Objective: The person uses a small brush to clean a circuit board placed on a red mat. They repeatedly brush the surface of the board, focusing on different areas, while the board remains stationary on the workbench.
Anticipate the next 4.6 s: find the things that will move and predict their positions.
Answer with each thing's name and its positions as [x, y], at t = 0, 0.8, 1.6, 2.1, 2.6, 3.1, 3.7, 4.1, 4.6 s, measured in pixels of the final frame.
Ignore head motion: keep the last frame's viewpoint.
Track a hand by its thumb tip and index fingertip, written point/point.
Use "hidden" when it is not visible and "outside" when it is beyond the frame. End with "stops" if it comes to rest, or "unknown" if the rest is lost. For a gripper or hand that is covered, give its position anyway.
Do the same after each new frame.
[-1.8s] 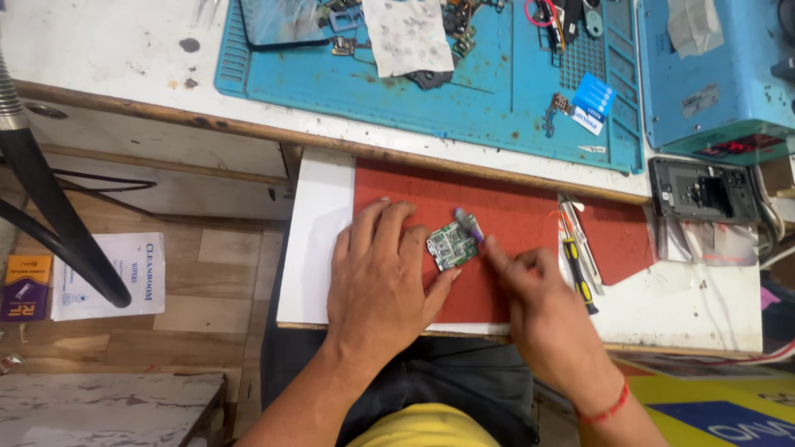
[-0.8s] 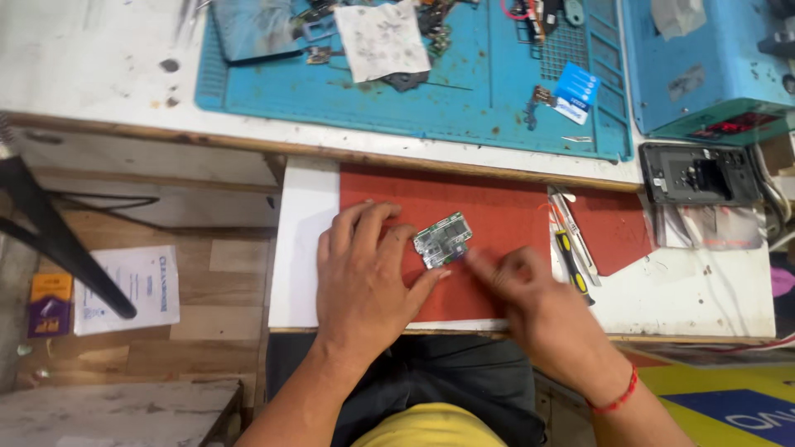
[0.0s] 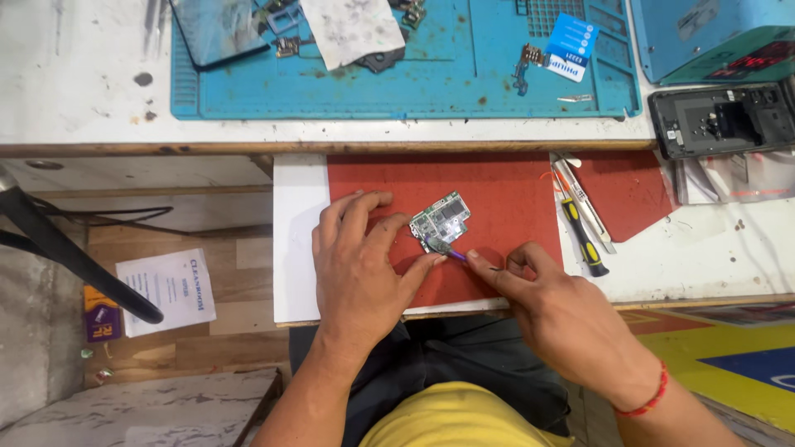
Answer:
small purple toothbrush: [456, 255] [443, 246] [491, 203] [456, 230] [460, 220] [461, 210] [455, 213] [469, 194] [470, 206]
small green circuit board: [441, 222] [438, 220] [453, 192] [456, 204] [456, 203] [450, 202] stops
left hand: [436, 262]/[406, 222] [433, 257]/[401, 218] [453, 244]/[411, 198] [457, 237]/[425, 205] [459, 238]/[424, 201] [452, 240]/[416, 205] [451, 239]/[415, 208] [448, 239]/[414, 205] [444, 237]/[413, 202]
right hand: [513, 295]/[464, 247] [496, 298]/[456, 245] [533, 247]/[507, 201] [516, 277]/[469, 232] [517, 268]/[473, 215] [512, 253]/[473, 200] [510, 264]/[464, 207] [515, 243]/[483, 190] [520, 257]/[484, 199]

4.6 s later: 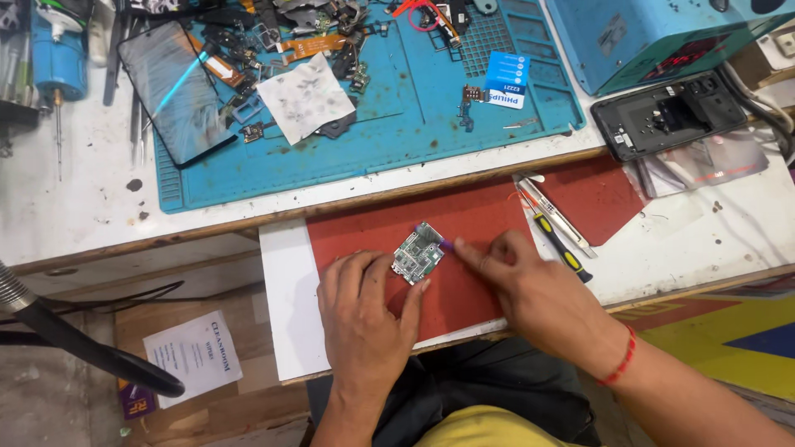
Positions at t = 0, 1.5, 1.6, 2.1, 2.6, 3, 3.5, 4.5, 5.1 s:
small purple toothbrush: [447, 246] [445, 260] [446, 261] [445, 257] [447, 262] [442, 260] [400, 258] [401, 263] [393, 272]
left hand: [424, 283]/[389, 256] [420, 291]/[393, 257] [421, 291]/[393, 257] [421, 289]/[394, 258] [421, 289]/[392, 259] [422, 290]/[392, 259] [422, 270]/[418, 251] [383, 304]/[387, 268] [376, 319]/[384, 270]
right hand: [504, 286]/[458, 238] [506, 297]/[451, 249] [509, 300]/[456, 254] [499, 295]/[449, 246] [499, 302]/[460, 259] [499, 291]/[447, 250] [434, 290]/[431, 263] [441, 241]/[414, 217] [442, 242]/[416, 217]

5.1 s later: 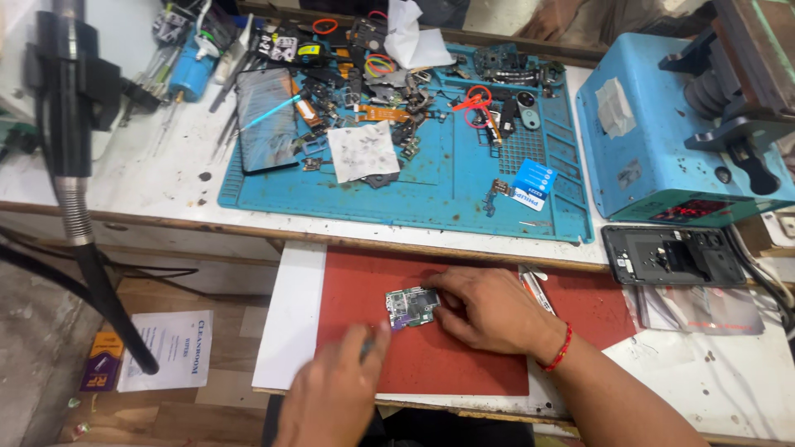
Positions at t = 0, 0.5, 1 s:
left hand: [360, 366]/[383, 322] [360, 356]/[368, 336] [361, 370]/[372, 344]

